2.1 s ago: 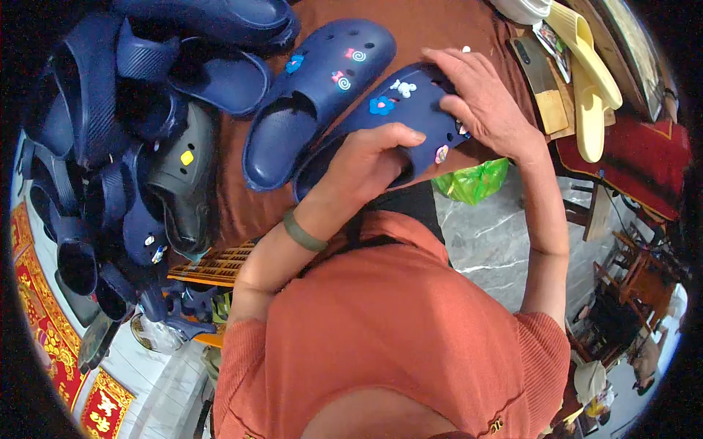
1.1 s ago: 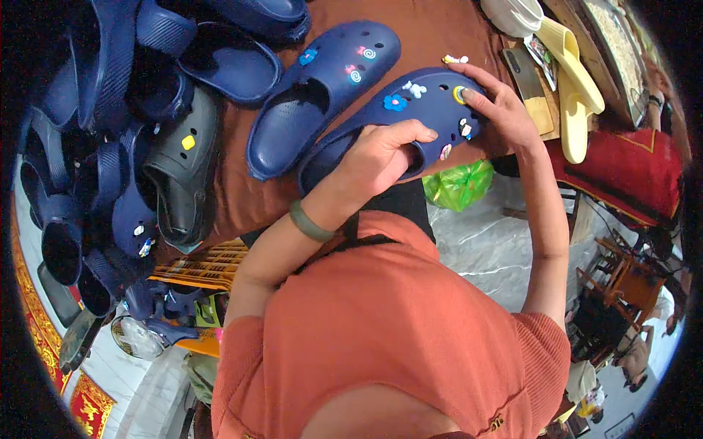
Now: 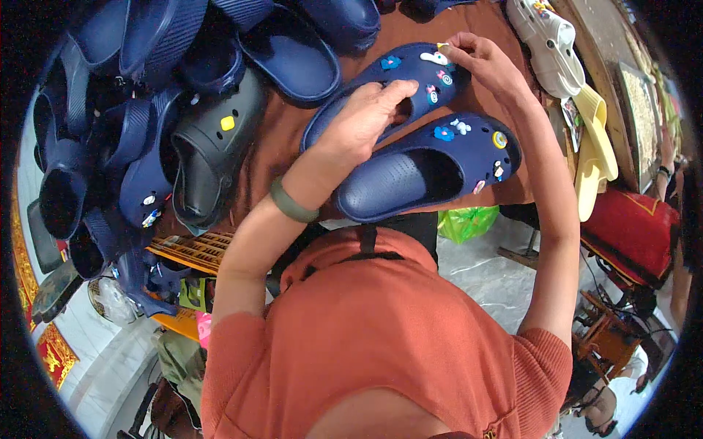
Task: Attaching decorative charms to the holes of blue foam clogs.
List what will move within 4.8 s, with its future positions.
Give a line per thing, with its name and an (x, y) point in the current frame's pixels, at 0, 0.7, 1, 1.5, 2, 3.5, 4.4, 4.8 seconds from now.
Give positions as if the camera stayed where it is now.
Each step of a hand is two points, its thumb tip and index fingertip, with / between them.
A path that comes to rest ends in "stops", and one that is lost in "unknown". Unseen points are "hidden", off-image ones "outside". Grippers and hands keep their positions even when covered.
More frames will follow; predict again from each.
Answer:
white cartoon rabbit charm: (435, 56) (439, 57) (439, 57) (441, 53) (446, 51) (454, 61) stops
left hand: (414, 85)/(419, 91) (430, 89)/(437, 80) (431, 90)/(438, 85) (429, 91)/(438, 91) (431, 94)/(440, 89) (429, 91)/(447, 68) (428, 88)/(442, 68) (430, 95)/(440, 82)
right hand: (442, 50)/(445, 56) (451, 57)/(448, 48) (472, 65)/(450, 49) (462, 62)/(455, 52) (451, 62)/(461, 51) (470, 75)/(460, 60) (471, 70)/(467, 63) (490, 81)/(462, 59)

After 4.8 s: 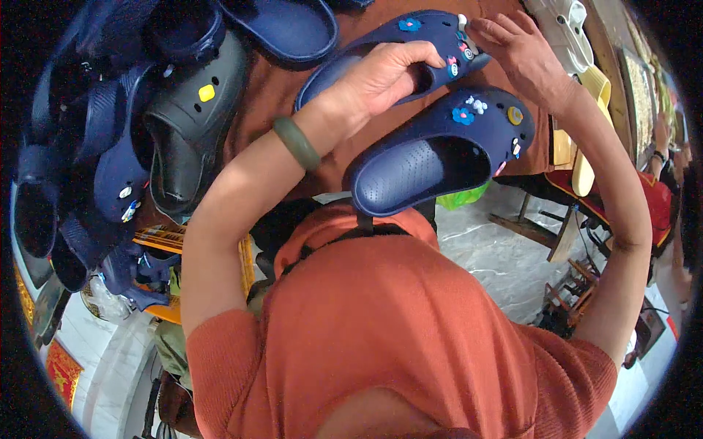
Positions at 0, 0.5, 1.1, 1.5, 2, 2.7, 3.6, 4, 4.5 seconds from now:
navy clog with lollipop charms: (393, 57) (392, 56) (403, 67) (407, 63) (403, 56) (405, 57) (403, 58) (337, 118) (186, 304)
white cartoon rabbit charm: (464, 24) (466, 24) (480, 45) (480, 44) (455, 30) (462, 30) (472, 31) (434, 39) hidden
left hand: (442, 56)/(452, 44) (448, 60)/(461, 52) (456, 104)/(466, 85) (452, 91)/(461, 80) (439, 68)/(446, 55) (416, 27)/(424, 34) (435, 94)/(414, 91) (384, 191)/(356, 148) (180, 300)/(185, 292)
right hand: (502, 48)/(473, 23) (484, 38)/(480, 28) (479, 57)/(468, 23) (488, 51)/(466, 24) (459, 36)/(454, 18) (491, 48)/(480, 29) (490, 152)/(516, 124) (511, 91)/(510, 58) (504, 71)/(502, 36)

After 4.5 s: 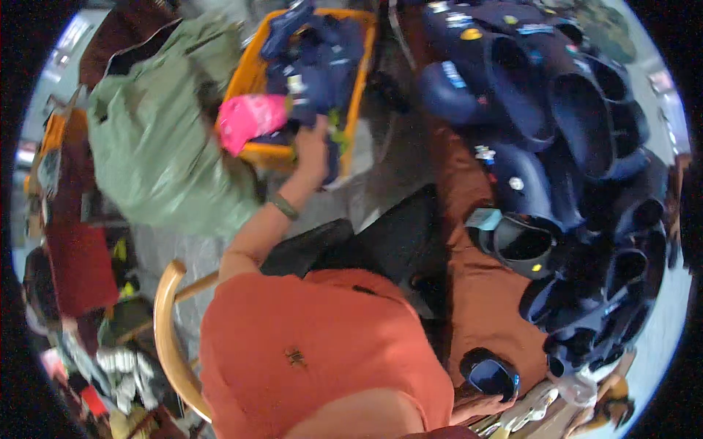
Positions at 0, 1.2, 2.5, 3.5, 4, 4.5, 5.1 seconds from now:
navy clog with flower, bunny and yellow ring charms: (490, 373) (508, 380) (629, 182) (587, 77) hidden hidden hidden
navy clog with heart and round yellow charms: hidden hidden hidden hidden (527, 409) (495, 383) (500, 373)
left hand: (324, 117)/(322, 119) (402, 236)/(406, 199) (621, 233)/(631, 202) (605, 102)/(599, 73) (582, 156)/(596, 129) (489, 119)/(469, 61) (502, 301)/(503, 303)
right hand: (507, 392)/(522, 386) (499, 390)/(500, 408) (565, 367)/(580, 366) (620, 358)/(622, 355) (514, 435)/(520, 431) (489, 381)/(490, 384) (491, 381)/(507, 398)

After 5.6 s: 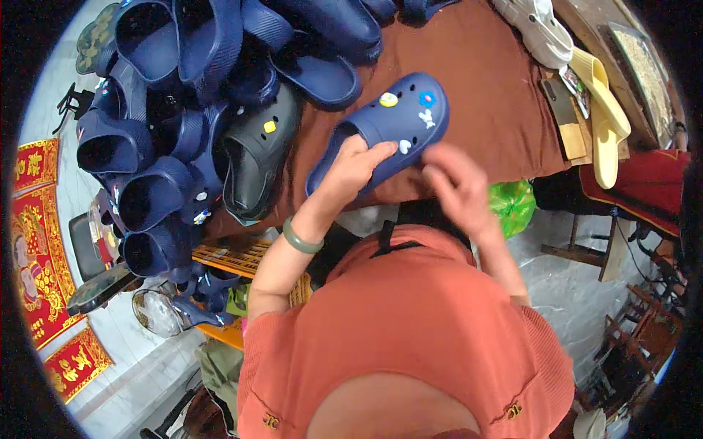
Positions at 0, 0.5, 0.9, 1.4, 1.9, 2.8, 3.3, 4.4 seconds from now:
navy clog with heart and round yellow charms: (381, 132) (376, 138) (374, 138) (376, 135) (376, 138) (372, 144) (376, 138) (379, 128)
blue flower charm: (427, 98) (432, 103) (450, 87) (470, 71) hidden hidden hidden hidden
round yellow charm: (388, 99) (392, 99) (393, 98) (393, 97) (392, 98) (394, 77) (480, 117) hidden
small white bunny charm: (426, 117) (428, 122) (428, 120) (429, 120) (428, 121) (429, 120) (430, 120) (422, 102)
pale blue heart charm: (404, 146) (405, 148) (407, 146) (406, 144) (406, 145) (407, 145) (407, 145) (410, 130)
left hand: (395, 139)/(403, 128) (397, 133)/(405, 122) (397, 133)/(405, 125) (398, 133)/(404, 124) (400, 136)/(407, 126) (400, 135)/(406, 126) (403, 133)/(410, 125) (401, 119)/(406, 109)
right hand: (428, 174)/(430, 161) (436, 122)/(418, 93) (424, 102)/(423, 91) (480, 65)/(463, 64) (423, 85)/(410, 77) (390, 67)/(401, 73) (480, 87)/(466, 88) (421, 105)/(426, 93)

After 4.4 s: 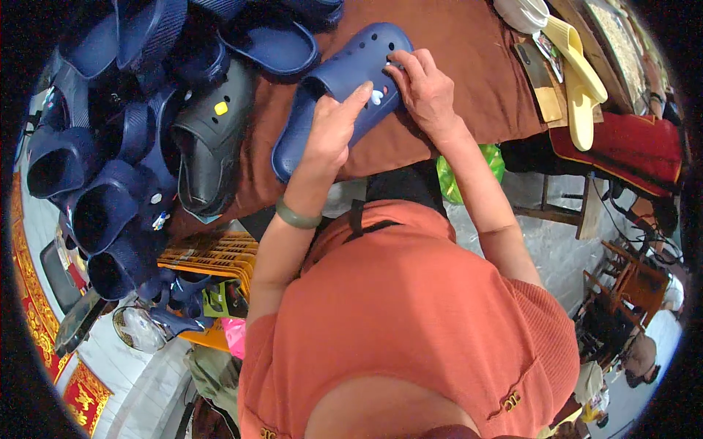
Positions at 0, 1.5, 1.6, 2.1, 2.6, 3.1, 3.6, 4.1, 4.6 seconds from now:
small white bunny charm: (389, 66) hidden hidden hidden (437, 24) stops
pale blue heart charm: (377, 97) (367, 91) (379, 79) (419, 44) stops
left hand: (368, 84)/(371, 74) (352, 78)/(356, 76) (356, 78)/(361, 76) (359, 75)/(362, 69) (359, 76)/(364, 71) (360, 80)/(364, 71) stops
right hand: (389, 69)/(394, 56) (364, 92)/(375, 87) (375, 78)/(384, 79) (433, 27)/(430, 23) (454, 34)/(452, 32) (431, 43)/(438, 35) (438, 38)/(446, 31) (439, 38)/(445, 32) (433, 33)/(432, 25)

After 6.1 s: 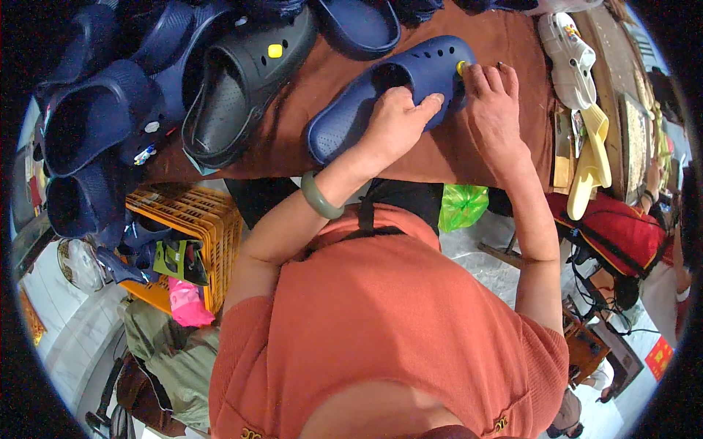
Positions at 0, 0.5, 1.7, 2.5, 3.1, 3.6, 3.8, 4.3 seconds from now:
navy clog with heart and round yellow charms: (393, 95) (398, 94) (403, 93) (398, 93) (393, 93) (388, 101) (379, 97) (387, 93)
blue flower charm: (496, 101) (496, 101) (496, 101) (487, 113) (434, 54) (422, 54) (418, 53) hidden
left hand: (440, 98)/(427, 110) (435, 99)/(435, 95) (430, 93)/(431, 95) (437, 96)/(439, 93) (436, 98)/(430, 104) (437, 97)/(427, 110) (433, 101)/(432, 106) (429, 105)/(430, 100)
right hand: (472, 96)/(468, 71) (469, 81)/(469, 76) (527, 116)/(523, 111) (487, 117)/(492, 109) (442, 48)/(440, 42) (429, 51)/(431, 42) (425, 66)/(422, 55) (425, 73)/(420, 58)

